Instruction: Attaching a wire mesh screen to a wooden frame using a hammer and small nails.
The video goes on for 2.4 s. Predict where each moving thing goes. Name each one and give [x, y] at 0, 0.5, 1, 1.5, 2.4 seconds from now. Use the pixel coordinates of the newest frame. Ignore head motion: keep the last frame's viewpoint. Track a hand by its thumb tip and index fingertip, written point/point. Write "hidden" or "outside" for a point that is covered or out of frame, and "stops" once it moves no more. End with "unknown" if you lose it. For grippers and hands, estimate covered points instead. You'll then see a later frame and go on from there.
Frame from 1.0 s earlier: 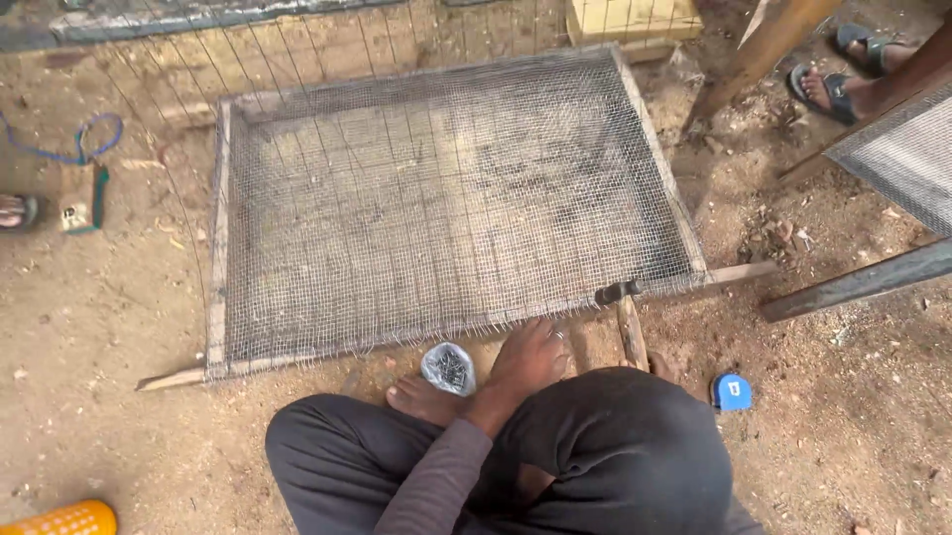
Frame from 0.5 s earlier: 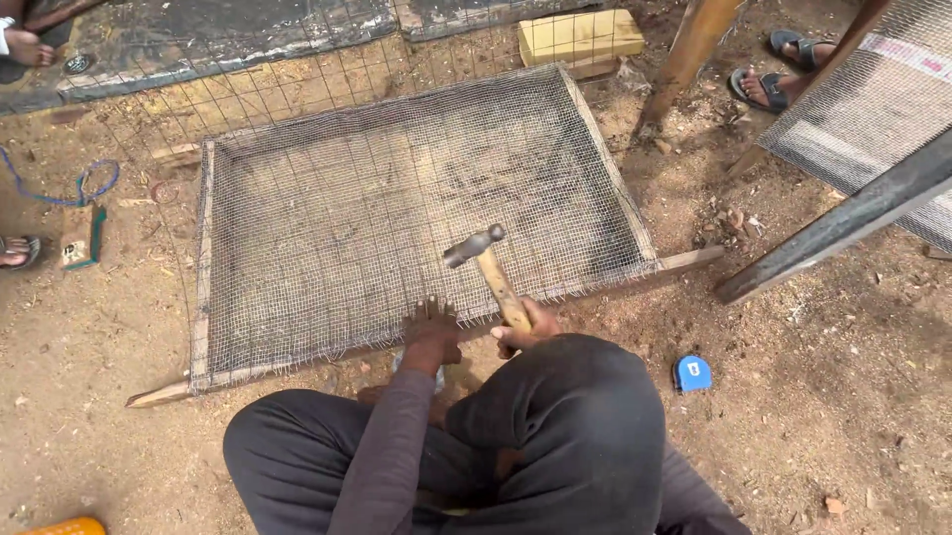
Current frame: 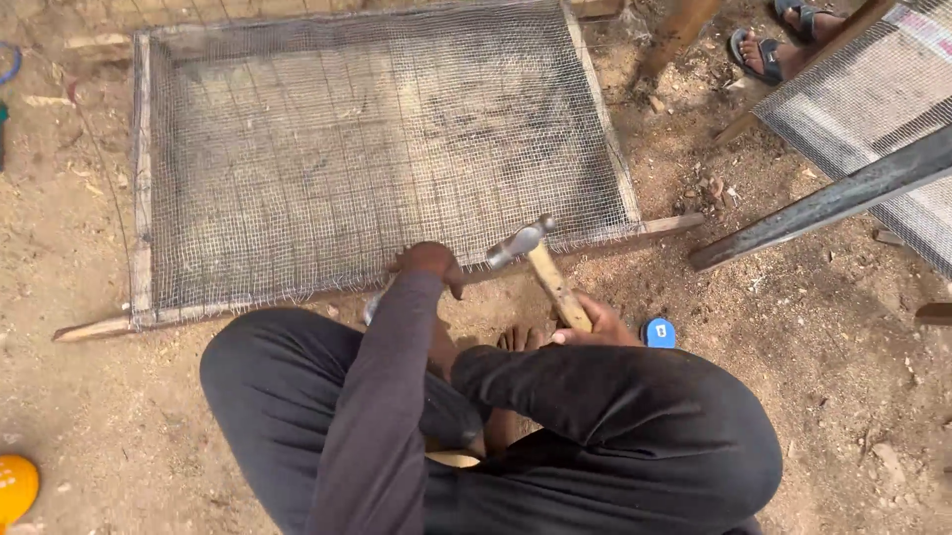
ball-peen hammer with wooden handle: [547, 275] [604, 251] [577, 251] [580, 264] [589, 259]
left hand: [462, 298]/[442, 275] [471, 265]/[451, 253] [308, 243]/[339, 237] [365, 286]/[398, 279] [459, 248]/[459, 230]
right hand: [557, 338]/[554, 309] [595, 305]/[602, 293] [573, 311]/[578, 295] [581, 322]/[585, 310] [571, 305]/[583, 297]

